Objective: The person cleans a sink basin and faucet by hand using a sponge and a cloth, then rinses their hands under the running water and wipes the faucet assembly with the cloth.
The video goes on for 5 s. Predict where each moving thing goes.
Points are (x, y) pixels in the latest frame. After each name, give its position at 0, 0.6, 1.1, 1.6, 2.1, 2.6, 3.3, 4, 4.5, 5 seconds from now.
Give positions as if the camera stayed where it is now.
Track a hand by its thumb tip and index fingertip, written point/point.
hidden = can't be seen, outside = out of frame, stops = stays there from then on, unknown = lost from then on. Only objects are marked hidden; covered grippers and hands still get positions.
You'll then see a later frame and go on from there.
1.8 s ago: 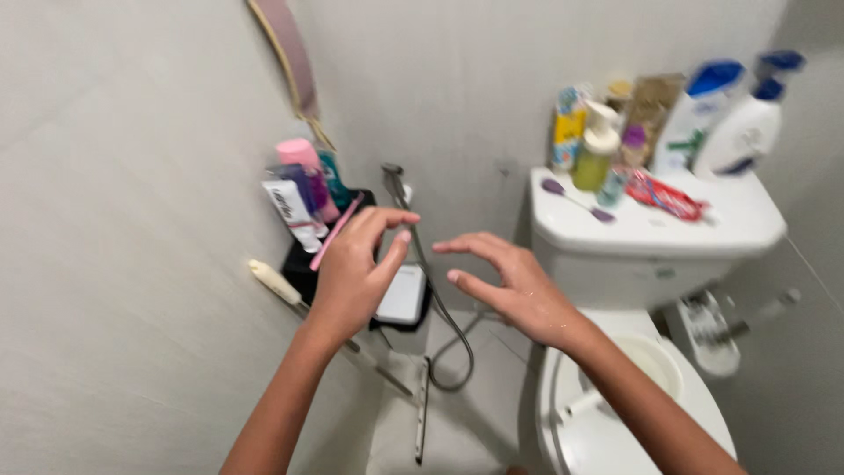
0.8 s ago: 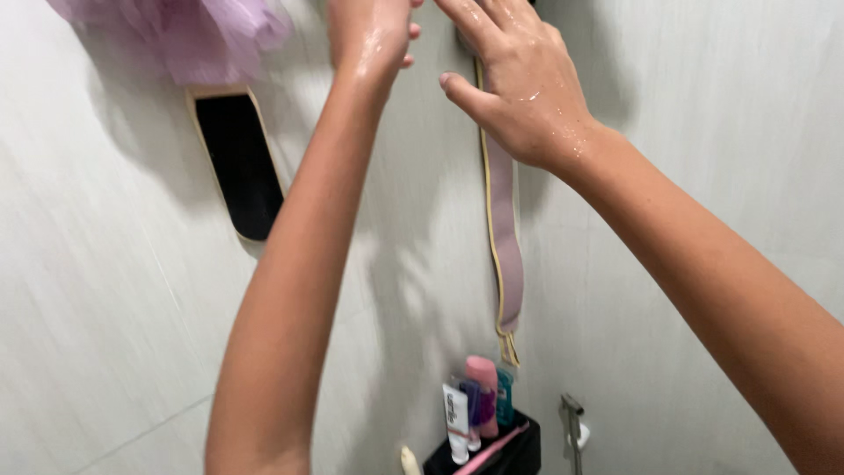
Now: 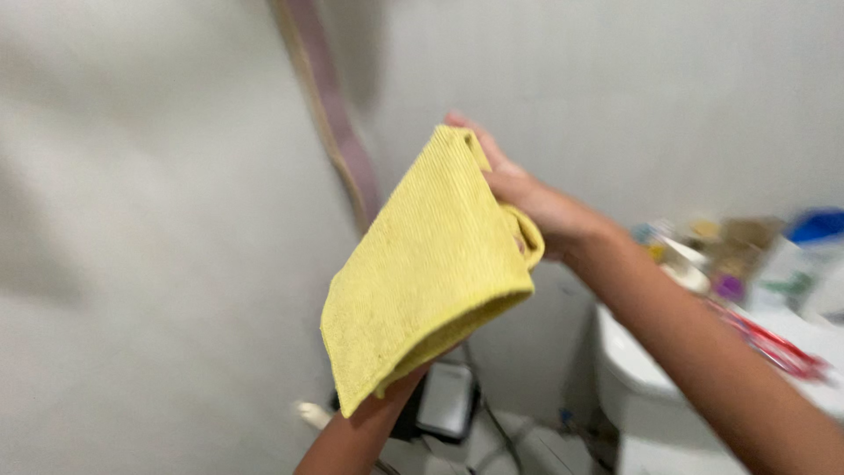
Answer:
yellow cloth: (425, 270) outside hidden hidden hidden hidden hidden hidden hidden hidden
left hand: (496, 267)/(486, 239) outside unknown
right hand: (464, 145)/(456, 124) outside unknown

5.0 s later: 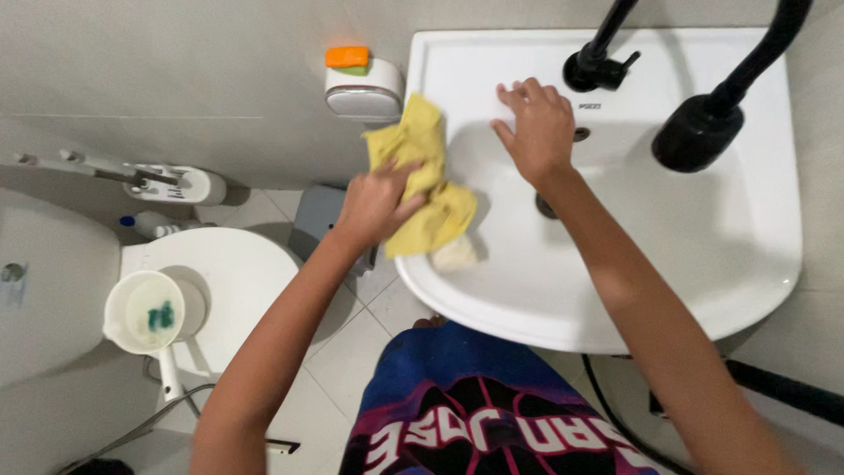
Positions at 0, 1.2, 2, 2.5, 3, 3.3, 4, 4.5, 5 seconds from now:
yellow cloth: (419, 185) (454, 272) (599, 320) (613, 319) (537, 311) (511, 300) (512, 300) (626, 299) (546, 319)
left hand: (422, 199)/(415, 165) (469, 268)/(438, 255) (612, 325)/(626, 283) (636, 316)/(637, 280) (547, 314)/(554, 267) (528, 307)/(524, 268) (520, 311)/(532, 257) (644, 305)/(636, 266) (526, 337)/(568, 314)
right hand: (496, 129)/(503, 90) (713, 266)/(729, 252) (747, 256)/(749, 246) (743, 263)/(747, 251) (738, 257)/(742, 243) (743, 259)/(749, 248) (745, 256)/(747, 241) (769, 266)/(764, 248) (803, 322)/(801, 266)

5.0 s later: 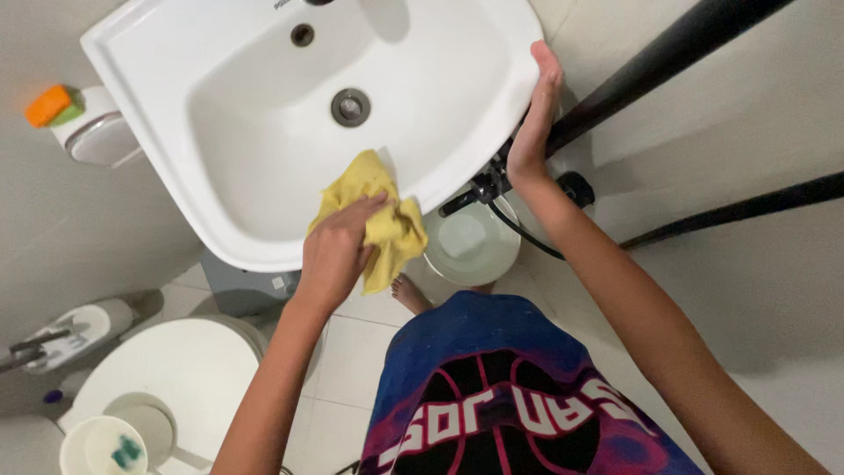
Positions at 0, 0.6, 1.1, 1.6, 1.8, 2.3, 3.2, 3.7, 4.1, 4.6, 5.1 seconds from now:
yellow cloth: (373, 218) (465, 166) (466, 68) (434, 95) (426, 37) outside outside outside (314, 26) (219, 59) (258, 51)
left hand: (371, 244)/(385, 201) (468, 179)/(503, 132) (472, 73)/(477, 24) (447, 124)/(460, 82) (441, 57)/(461, 9) (440, 7)/outside outside (376, 6)/outside (338, 77)/(326, 30) (273, 96)/(246, 45) (306, 91)/(291, 44)
right hand: (554, 83)/(539, 40) (534, 123)/(539, 111) (512, 103)/(524, 85) (465, 69)/(490, 50) (469, 50)/(489, 28) outside (428, 30)/outside (443, 10)/outside (445, 7)/outside (341, 23)/outside (330, 33)/(327, 2)

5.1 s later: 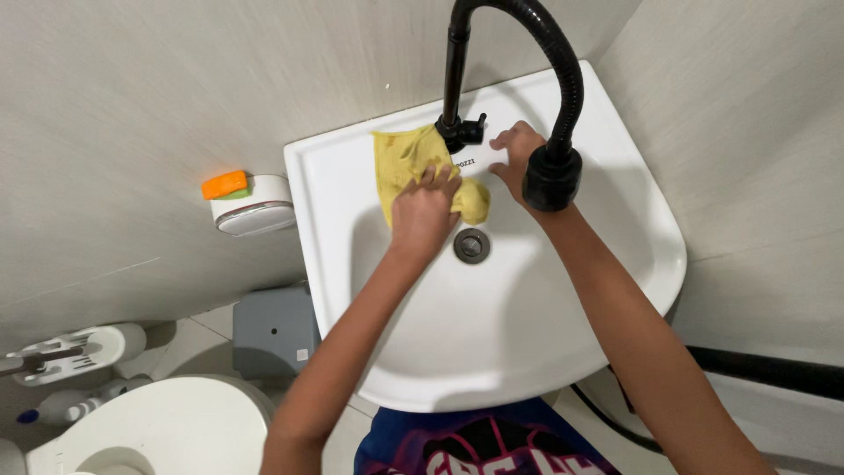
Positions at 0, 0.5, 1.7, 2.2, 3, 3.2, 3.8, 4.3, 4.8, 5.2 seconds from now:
yellow cloth: (422, 172) (421, 152) (451, 162) (460, 154) (459, 157) (450, 163) (445, 150) (452, 152) (439, 164) (432, 173)
left hand: (452, 213)/(455, 174) (446, 180)/(436, 141) (479, 184)/(464, 146) (498, 169)/(480, 128) (495, 194)/(488, 135) (474, 199)/(465, 144) (478, 179)/(475, 133) (475, 147)/(480, 129) (451, 176)/(460, 151) (441, 193)/(439, 159)
right hand: (490, 171)/(497, 146) (492, 172)/(501, 145) (503, 148)/(503, 138) (504, 147)/(502, 137) (502, 154)/(503, 140) (491, 163)/(502, 142) (494, 147)/(502, 133) (501, 145)/(504, 133) (483, 160)/(497, 139) (483, 164)/(500, 148)

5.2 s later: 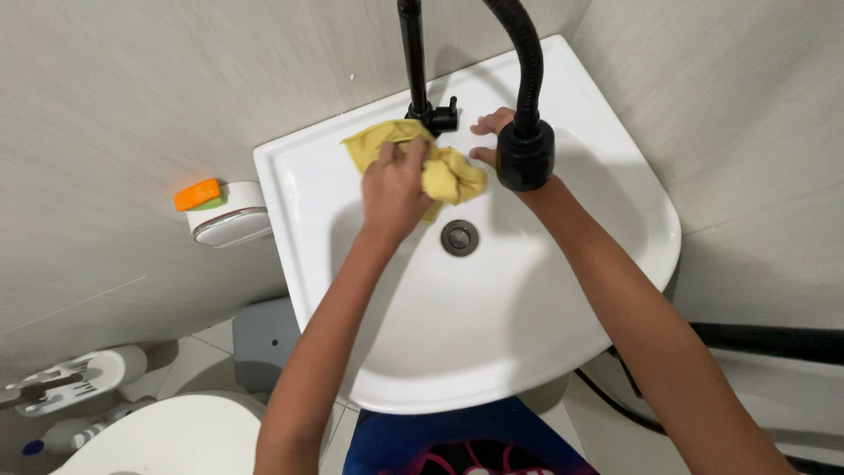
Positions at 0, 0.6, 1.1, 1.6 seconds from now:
yellow cloth: (415, 164) (449, 93) (456, 93) (467, 83)
left hand: (427, 184)/(422, 149) (463, 80)/(403, 8) (458, 67)/(436, 51) (463, 66)/(422, 33)
right hand: (468, 152)/(484, 134) (476, 156)/(494, 125) (479, 160)/(490, 133) outside/(494, 12)

